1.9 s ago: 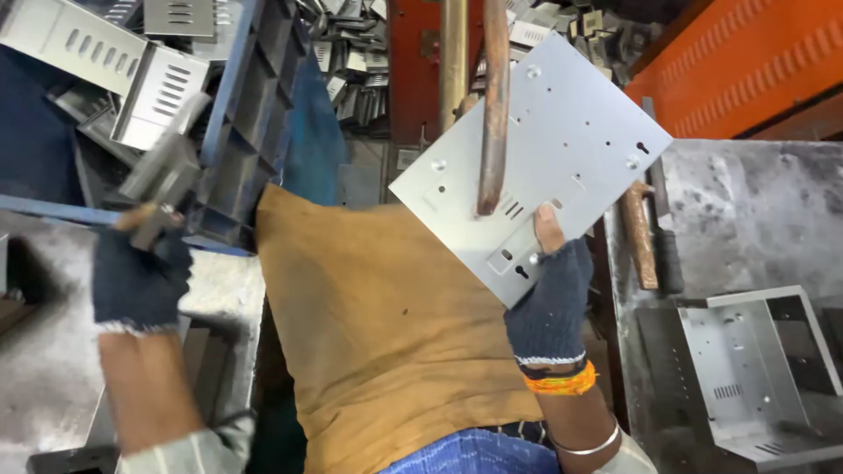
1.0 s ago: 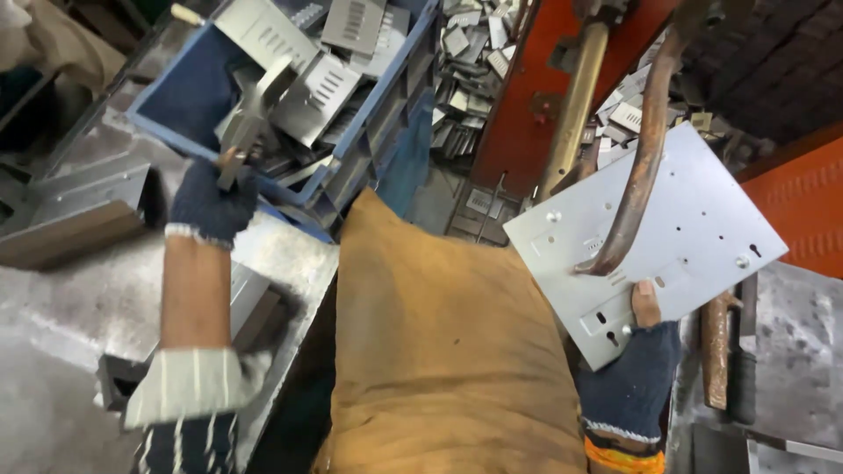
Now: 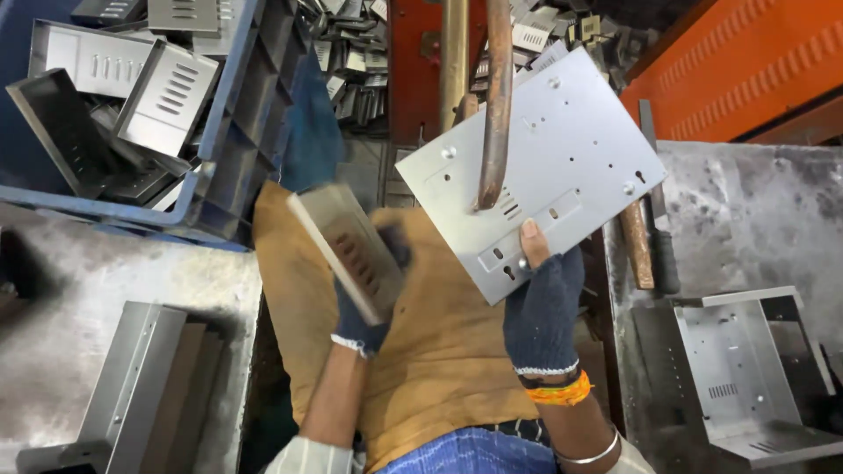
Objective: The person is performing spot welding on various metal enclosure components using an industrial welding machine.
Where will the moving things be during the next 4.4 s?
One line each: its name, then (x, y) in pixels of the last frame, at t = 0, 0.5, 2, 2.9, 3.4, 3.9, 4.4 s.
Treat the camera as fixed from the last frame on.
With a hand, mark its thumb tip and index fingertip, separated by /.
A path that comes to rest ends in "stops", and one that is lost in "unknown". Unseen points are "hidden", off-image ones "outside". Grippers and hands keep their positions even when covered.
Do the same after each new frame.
grey perforated metal enclosure body: (531, 171) (531, 183) (529, 103) (532, 91) (533, 134) (542, 117) (560, 95)
louvered metal end panel: (344, 252) (395, 252) (425, 146) (422, 146) (497, 237) (514, 218) (539, 205)
left hand: (354, 242)/(378, 223) (371, 228)/(418, 220) (469, 191)/(402, 132) (423, 175)/(422, 156) (424, 186)/(442, 149) (449, 187)/(464, 155) (497, 209)/(480, 143)
right hand: (532, 228)/(541, 198) (518, 252)/(534, 217) (522, 156)/(526, 128) (522, 141)/(533, 109) (589, 163)/(570, 150) (586, 139)/(581, 112) (605, 119)/(593, 95)

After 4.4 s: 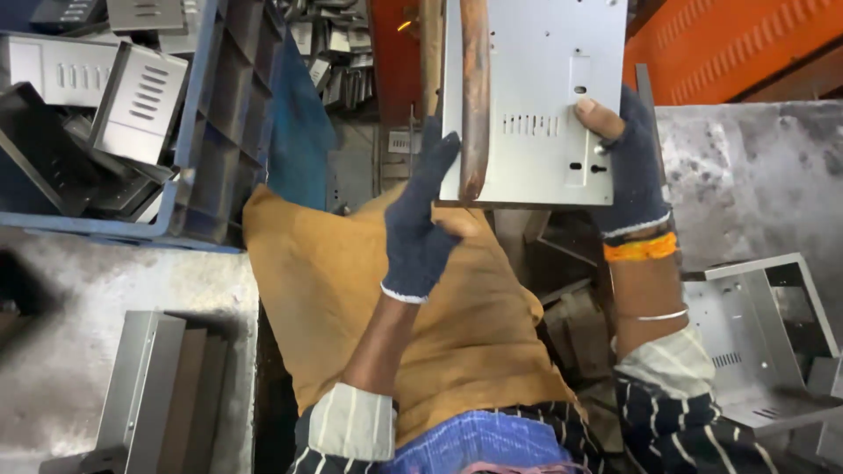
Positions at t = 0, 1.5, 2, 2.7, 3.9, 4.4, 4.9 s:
grey perforated metal enclosure body: (533, 92) (419, 92) (466, 147) (545, 175) (430, 292) (332, 196) (345, 156)
louvered metal end panel: (520, 207) (409, 212) (438, 226) (430, 188) (433, 314) (473, 203) (477, 177)
left hand: (476, 216)/(453, 148) (349, 204)/(346, 184) (410, 200)/(367, 192) (453, 218)/(415, 118) (306, 263)/(359, 247) (426, 153)/(384, 164) (436, 149)/(404, 151)
right hand: (583, 113)/(571, 87) (477, 122)/(472, 94) (516, 165)/(529, 136) (490, 153)/(518, 178) (514, 262)/(502, 274) (462, 221)/(482, 144) (455, 215)/(486, 145)

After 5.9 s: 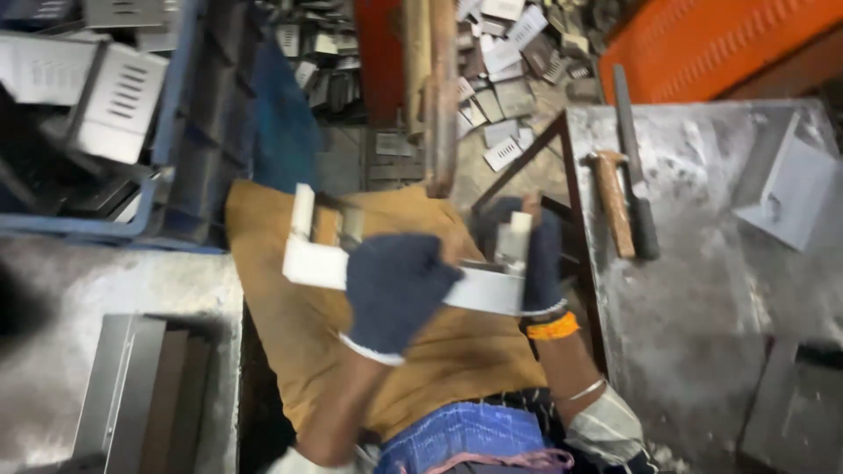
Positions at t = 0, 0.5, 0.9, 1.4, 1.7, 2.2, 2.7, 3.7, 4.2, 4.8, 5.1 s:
grey perforated metal enclosure body: (402, 263) (725, 280) (705, 289) (673, 319) stops
louvered metal end panel: (516, 257) (637, 289) (620, 283) (619, 325) stops
grey perforated metal enclosure body: (119, 395) (119, 395) (119, 395) (60, 465) (37, 462) (39, 221) (552, 130) (472, 183) (450, 170) (460, 96) (465, 99)
louvered metal end panel: (120, 103) (120, 103) (120, 103) (120, 103) (120, 103) (141, 104) (158, 105) (395, 240) (380, 232) (374, 147) (375, 145)
left hand: (463, 252)/(436, 264) (654, 332)/(659, 295) (554, 290)/(548, 281) (166, 381)/(94, 383) (95, 443)/(38, 446) outside (170, 130)/(166, 128) (360, 217)/(408, 218) (419, 269)/(347, 201) (419, 186)/(352, 129) (419, 185)/(347, 131)
right hand: (535, 205)/(506, 209) (653, 301)/(681, 297) (618, 274)/(644, 263) (288, 381)/(280, 368) (229, 435)/(199, 423) (257, 284)/(283, 257) (473, 147)/(485, 125) (478, 244)/(485, 212) (479, 223)/(468, 194) (475, 157)/(470, 135) (475, 153)/(467, 136)

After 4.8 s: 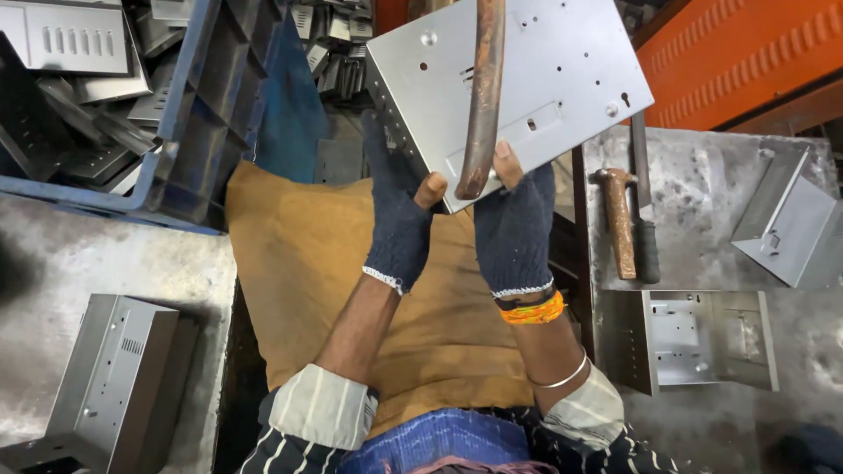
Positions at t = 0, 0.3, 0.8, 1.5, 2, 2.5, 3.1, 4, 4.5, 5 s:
grey perforated metal enclosure body: (507, 86) (509, 91) (518, 89) (516, 119) (532, 98) (545, 96) (509, 79) (460, 74) (521, 90) (569, 154)
louvered metal end panel: (399, 132) (401, 130) (400, 124) (466, 223) (490, 216) (515, 219) (519, 207) (441, 204) (473, 201) (440, 171)
left hand: (443, 178)/(376, 111) (443, 177)/(370, 112) (444, 171)/(377, 110) (378, 159)/(383, 125) (416, 174)/(432, 150) (429, 196)/(437, 172) (455, 222)/(442, 164) (372, 201)/(353, 152) (440, 184)/(392, 145) (458, 195)/(427, 106)
right hand: (504, 154)/(500, 129) (503, 149)/(495, 130) (494, 166)/(502, 140) (564, 157)/(548, 122) (558, 136)/(564, 101) (567, 137)/(575, 92) (557, 114)/(556, 68) (496, 111)/(497, 72) (564, 131)/(540, 112) (496, 142)/(517, 171)

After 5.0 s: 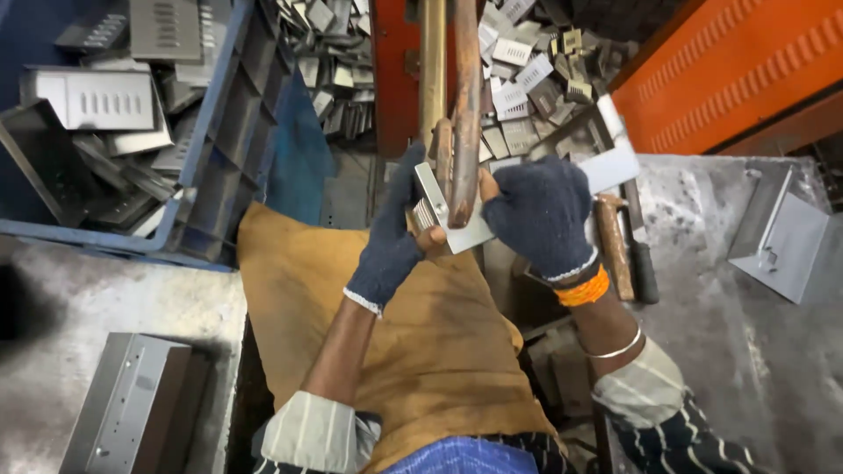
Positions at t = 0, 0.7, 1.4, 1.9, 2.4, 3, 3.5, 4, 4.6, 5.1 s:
grey perforated metal enclosure body: (540, 191) (539, 177) (432, 304) (371, 191) (382, 189) (504, 306) (739, 325) (647, 388) (647, 388) hidden
louvered metal end panel: (429, 208) (421, 196) (500, 296) (487, 201) (497, 200) (586, 304) (645, 315) (608, 379) (608, 379) hidden
grey perforated metal enclosure body: (129, 403) (129, 403) (129, 403) (129, 403) (129, 403) (129, 403) (129, 403) (129, 403) outside (457, 153)
left hand: (449, 229)/(417, 149) (437, 217)/(416, 146) (400, 251)/(381, 282) (437, 184)/(395, 188) (443, 179)/(405, 183) (523, 282)/(489, 300) (629, 344)/(632, 315) (266, 334)/(259, 319) outside/(63, 467) (83, 180)/(13, 163)
right hand: (482, 179)/(503, 204) (473, 172)/(495, 189) (547, 245)/(545, 222) (456, 235)/(481, 168) (477, 213)/(488, 156) (583, 234)/(554, 252) (657, 304)/(666, 316) (508, 288)/(517, 278) (171, 471)/(71, 453) (408, 237)/(443, 168)

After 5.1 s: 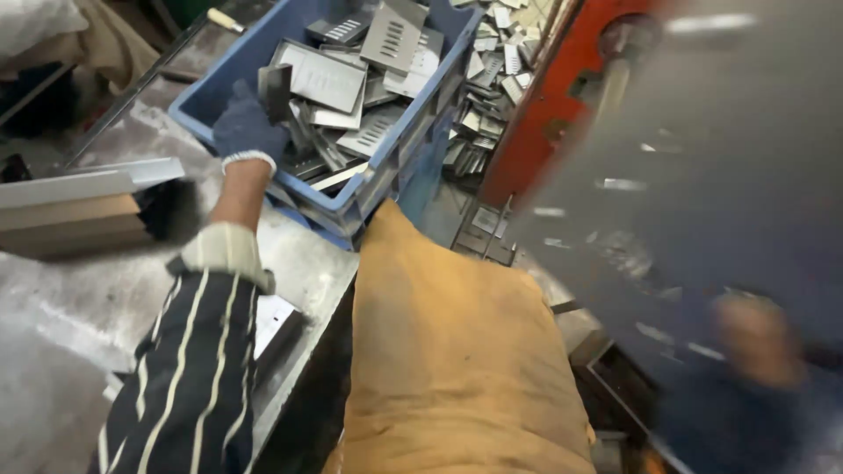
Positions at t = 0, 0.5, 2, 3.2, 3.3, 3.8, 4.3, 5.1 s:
grey perforated metal enclosure body: (698, 211) (700, 284) (643, 274) (689, 213) (675, 212) (671, 235) (675, 233) (688, 215)
louvered metal end panel: (274, 92) (193, 117) (523, 294) (565, 216) (560, 214) (589, 300) (610, 310) (649, 304)
left hand: (283, 120)/(245, 89) (114, 133)/(173, 87) (545, 326)/(506, 260) (598, 268)/(554, 190) (600, 266)/(555, 192) (549, 228)/(544, 190) (573, 252)/(586, 238) (612, 288)/(610, 241)
right hand: (645, 265)/(702, 218) (701, 313)/(706, 281) (625, 341)/(636, 313) (659, 265)/(671, 240) (653, 261)/(672, 232) (707, 291)/(684, 257) (707, 271)/(699, 255) (740, 242)/(725, 210)

